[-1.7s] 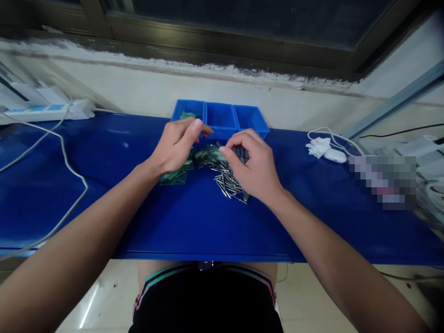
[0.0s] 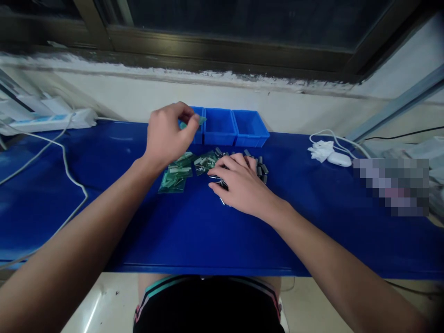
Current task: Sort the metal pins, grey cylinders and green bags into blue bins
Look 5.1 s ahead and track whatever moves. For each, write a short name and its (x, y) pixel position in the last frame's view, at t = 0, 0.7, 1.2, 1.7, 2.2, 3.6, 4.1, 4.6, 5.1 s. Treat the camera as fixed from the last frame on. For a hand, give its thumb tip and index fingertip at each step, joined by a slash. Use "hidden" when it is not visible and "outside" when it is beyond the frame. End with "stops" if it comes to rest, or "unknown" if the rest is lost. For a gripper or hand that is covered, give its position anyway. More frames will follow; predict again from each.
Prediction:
green plastic bag: (181, 166) (184, 155) (188, 125) (210, 139) (199, 102) (192, 111) (186, 102) (186, 102) hidden
green plastic bag: (178, 173) (178, 173) (178, 173) (178, 173) (178, 173) (178, 173) (180, 165) (201, 125) (186, 106)
left hand: (197, 117)/(195, 119) (185, 162)/(193, 151) (181, 133)/(191, 128) (208, 145)/(211, 137) (205, 127)/(202, 130) (199, 129)/(193, 118) (185, 165)/(182, 161) (211, 141)/(205, 122) (178, 112)/(183, 108)
right hand: (210, 181)/(208, 177) (203, 178)/(204, 176) (211, 165)/(209, 150) (218, 154)/(215, 162) (226, 146)/(221, 146) (214, 168)/(210, 168) (213, 155)/(208, 153) (211, 146)/(206, 149) (209, 163)/(199, 154)

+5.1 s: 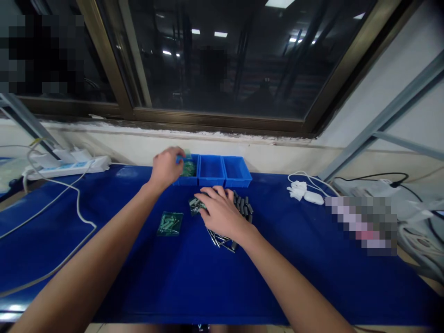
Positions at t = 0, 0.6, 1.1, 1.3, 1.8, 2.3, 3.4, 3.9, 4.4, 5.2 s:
green plastic bag: (196, 204) (187, 201) (198, 189) (199, 191) (209, 182) (210, 177) (192, 167) (192, 166) (191, 167) (188, 167)
green plastic bag: hidden hidden hidden hidden (204, 201) (204, 201) (205, 207) (202, 206) (200, 207) (196, 190)
left hand: (179, 162)/(183, 159) (191, 164)/(190, 160) (194, 160)/(193, 159) (199, 163)/(196, 161) (196, 166)/(193, 160) (208, 178)/(207, 180) (186, 156)/(189, 155) (190, 163)/(192, 157) (190, 167)/(189, 156) (182, 167)/(186, 169)
right hand: (202, 205)/(194, 197) (193, 203)/(190, 205) (207, 189)/(200, 187) (209, 187)/(203, 185) (214, 179)/(207, 177) (215, 178)/(210, 175) (202, 208)/(199, 201) (201, 212)/(195, 209) (194, 213)/(197, 208) (202, 203)/(193, 205)

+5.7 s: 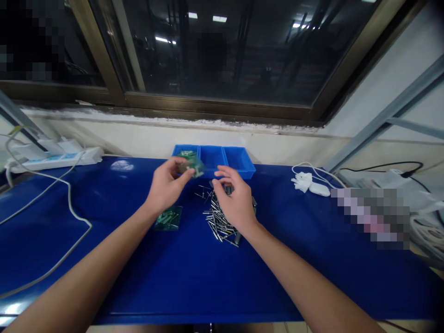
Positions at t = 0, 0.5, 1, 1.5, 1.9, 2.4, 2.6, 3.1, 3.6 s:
green plastic bag: (192, 166) (187, 160) stops
green plastic bag: (169, 218) (169, 218) (169, 218) (169, 218) (169, 218) (169, 218) (169, 218) (170, 213) (200, 185)
thin metal pin: hidden hidden hidden (208, 189) (208, 182) (245, 158) (243, 170) hidden hidden
left hand: (193, 170)/(188, 165) (189, 169)/(185, 157) (184, 171)/(186, 166) (205, 187)/(202, 189) (205, 181)/(203, 185) (200, 178)/(199, 177) (197, 180)/(196, 178) (173, 217)/(181, 199) (206, 190)/(201, 179)
right hand: (214, 181)/(212, 171) (199, 200)/(193, 198) (201, 205)/(193, 201) (209, 193)/(200, 187) (212, 181)/(212, 185) (246, 155)/(250, 168) (246, 159)/(252, 169) (220, 178)/(221, 178) (208, 190)/(209, 193)

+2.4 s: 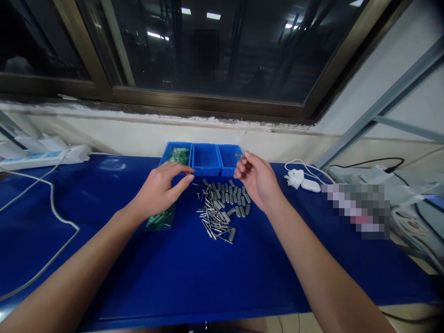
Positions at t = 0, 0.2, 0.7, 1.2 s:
green plastic bag: (160, 219) (160, 219) (161, 213) (188, 188)
thin metal pin: (239, 155) (237, 168) hidden hidden
left hand: (193, 177)/(193, 175) (190, 179)/(190, 177) (166, 217)/(174, 198) (199, 189)/(195, 177)
right hand: (239, 153)/(243, 166) (240, 157)/(245, 167) (214, 176)/(215, 177) (201, 188)/(202, 192)

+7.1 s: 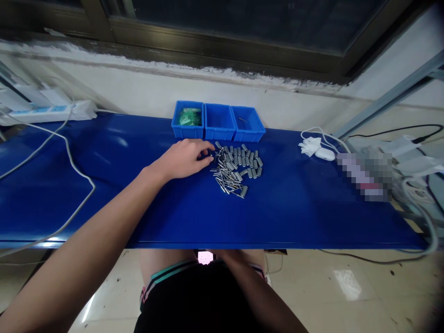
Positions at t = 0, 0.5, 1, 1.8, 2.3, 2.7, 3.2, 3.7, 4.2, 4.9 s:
thin metal pin: hidden hidden hidden (208, 152) (210, 140) (214, 132) (252, 123) hidden hidden hidden
left hand: (212, 159)/(214, 151) (211, 159)/(213, 151) (209, 160)/(213, 155) (203, 150)/(203, 152) (208, 138)/(207, 141) (209, 134)/(207, 129) (214, 163)/(214, 157) (211, 160)/(213, 158) (202, 157)/(206, 156) (206, 152)/(208, 150)

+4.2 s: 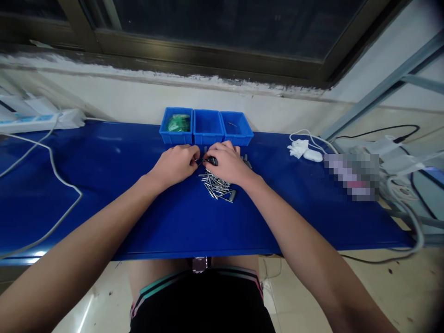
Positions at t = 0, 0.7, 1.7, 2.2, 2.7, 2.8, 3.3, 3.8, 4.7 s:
thin metal pin: hidden (208, 146) (238, 125) hidden hidden hidden hidden hidden hidden
thin metal pin: hidden hidden hidden (195, 158) (201, 148) (200, 147) (205, 141) (233, 126) hidden
left hand: (192, 162)/(197, 161) (195, 157)/(198, 155) (194, 150)/(194, 151) (188, 161)/(194, 156) (194, 146)/(191, 141) (195, 143)/(190, 138) (198, 139)/(196, 135) (200, 164)/(204, 162) (197, 159)/(203, 149)
right hand: (205, 163)/(204, 163) (209, 147)/(207, 147) (242, 118)/(244, 131) (241, 123)/(241, 133) (203, 149)/(204, 154) (203, 146)/(206, 154) (209, 138)/(210, 145) (241, 120)/(240, 130) (199, 156)/(198, 155)

